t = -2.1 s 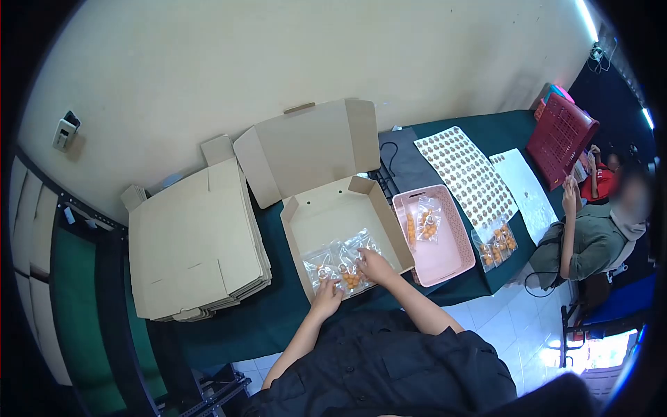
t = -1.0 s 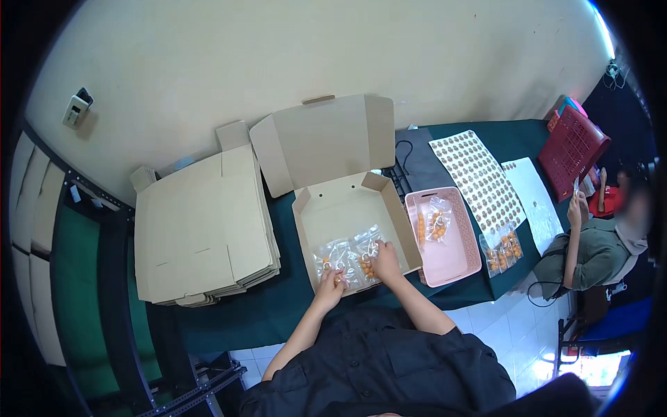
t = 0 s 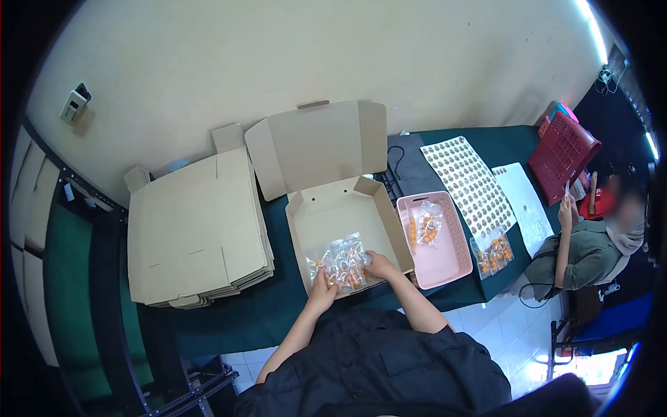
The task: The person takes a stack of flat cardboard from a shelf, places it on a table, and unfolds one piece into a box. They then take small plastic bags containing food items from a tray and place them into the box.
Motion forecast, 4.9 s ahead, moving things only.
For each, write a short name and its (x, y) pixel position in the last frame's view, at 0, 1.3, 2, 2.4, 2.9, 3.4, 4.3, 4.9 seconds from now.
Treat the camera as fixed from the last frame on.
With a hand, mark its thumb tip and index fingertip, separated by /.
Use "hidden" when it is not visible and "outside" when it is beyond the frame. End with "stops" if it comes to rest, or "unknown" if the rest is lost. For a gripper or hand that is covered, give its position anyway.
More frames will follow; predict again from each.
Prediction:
clear bag of orange snacks: (418, 226) (418, 226) (421, 227) (421, 227) (407, 246) (403, 249) (412, 252) (413, 251)
clear bag of orange snacks: (350, 261) (368, 258) stops
left hand: (335, 283)/(323, 266) (338, 283)/(331, 272) (345, 279)/(341, 271) (379, 259)/(375, 249) (387, 247)/(385, 239) (381, 248)/(380, 242) (400, 256)/(390, 238) (407, 266)/(392, 244)
right hand: (359, 268)/(366, 249) (400, 237)/(401, 231) (411, 227)/(415, 224) (417, 233)/(414, 223) (401, 245)/(392, 242) (397, 246)/(388, 244) (405, 245)/(396, 244) (404, 248)/(396, 246)

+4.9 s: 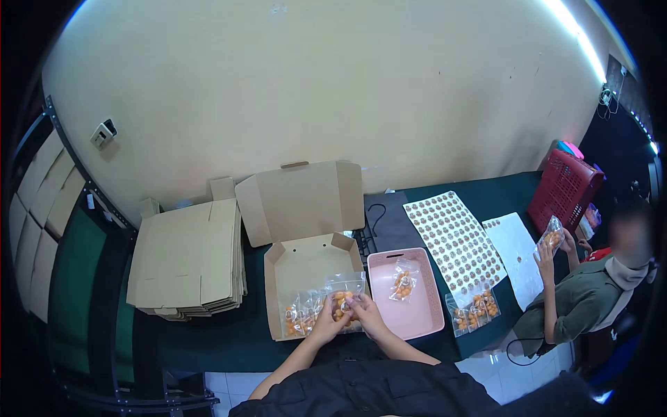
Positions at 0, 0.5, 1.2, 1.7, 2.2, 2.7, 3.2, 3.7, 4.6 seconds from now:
clear bag of orange snacks: (344, 300) (337, 315) (328, 300) (333, 304) (345, 287) (324, 299) (335, 306) (352, 307) (343, 300)
left hand: (353, 316)/(343, 294) (328, 303)/(334, 303) (336, 309)/(328, 288) (330, 304)/(332, 298) (315, 302)/(312, 287) (322, 300)/(325, 294) (341, 315)/(334, 298) (317, 299)/(326, 296) (299, 318)/(300, 313)
right hand: (351, 299)/(347, 297) (345, 303)/(342, 303) (339, 296)/(331, 286) (340, 299)/(336, 297) (355, 283)/(347, 282) (331, 300)/(327, 292) (339, 293)/(334, 291) (359, 285)/(351, 291) (345, 307)/(345, 293)

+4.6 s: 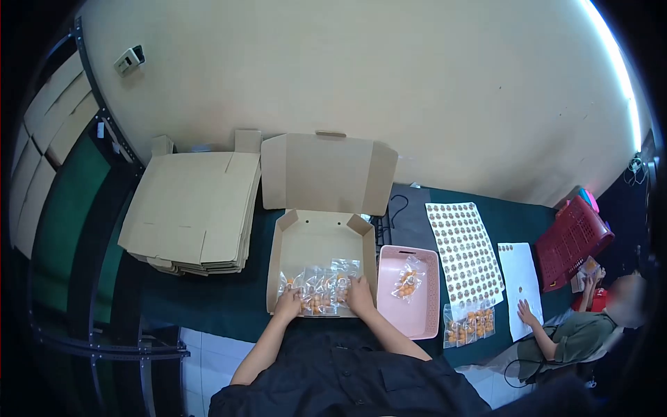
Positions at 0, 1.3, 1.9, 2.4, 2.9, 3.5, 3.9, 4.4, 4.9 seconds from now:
clear bag of orange snacks: (409, 279) (409, 279) (409, 279) (409, 279) (409, 279) (409, 279) (409, 279) (411, 278) (381, 271)
left hand: (299, 294)/(300, 289) (297, 294)/(298, 293) (299, 297)/(299, 290) (315, 302)/(316, 295) (315, 305)/(315, 295) (309, 304)/(299, 284) (309, 303)/(298, 284) (326, 301)/(326, 288) (336, 292)/(336, 280)
right hand: (348, 293)/(351, 278) (340, 289)/(348, 291) (327, 293)/(331, 292) (331, 296)/(333, 294) (341, 295)/(341, 291) (323, 297)/(323, 294) (353, 291)/(345, 280) (408, 282)/(427, 278) (383, 273)/(387, 264)

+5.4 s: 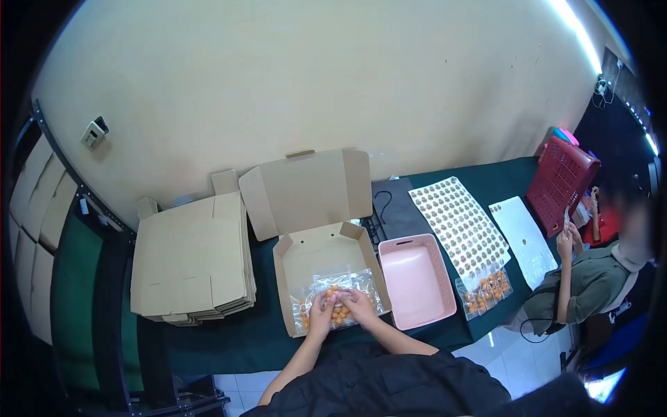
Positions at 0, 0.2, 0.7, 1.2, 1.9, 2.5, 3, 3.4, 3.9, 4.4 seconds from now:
clear bag of orange snacks: (335, 300) (323, 304) (312, 310) (312, 303) (307, 307) (308, 309) (313, 309) (310, 318) (296, 300) (301, 317)
left hand: (332, 298)/(333, 293) (315, 301)/(318, 297) (301, 301)/(305, 300) (316, 307)/(307, 292) (306, 306)/(299, 292) (301, 303)/(301, 295) (318, 315)/(311, 298) (303, 304)/(305, 302) (300, 306)/(294, 289) (284, 303)/(297, 301)
right hand: (341, 295)/(337, 292) (330, 297)/(327, 296) (314, 302)/(312, 300) (317, 300)/(317, 297) (314, 298)/(311, 297) (312, 303)/(311, 299) (321, 295)/(317, 298) (315, 302)/(311, 301) (306, 297)/(299, 289) (306, 297)/(301, 296)

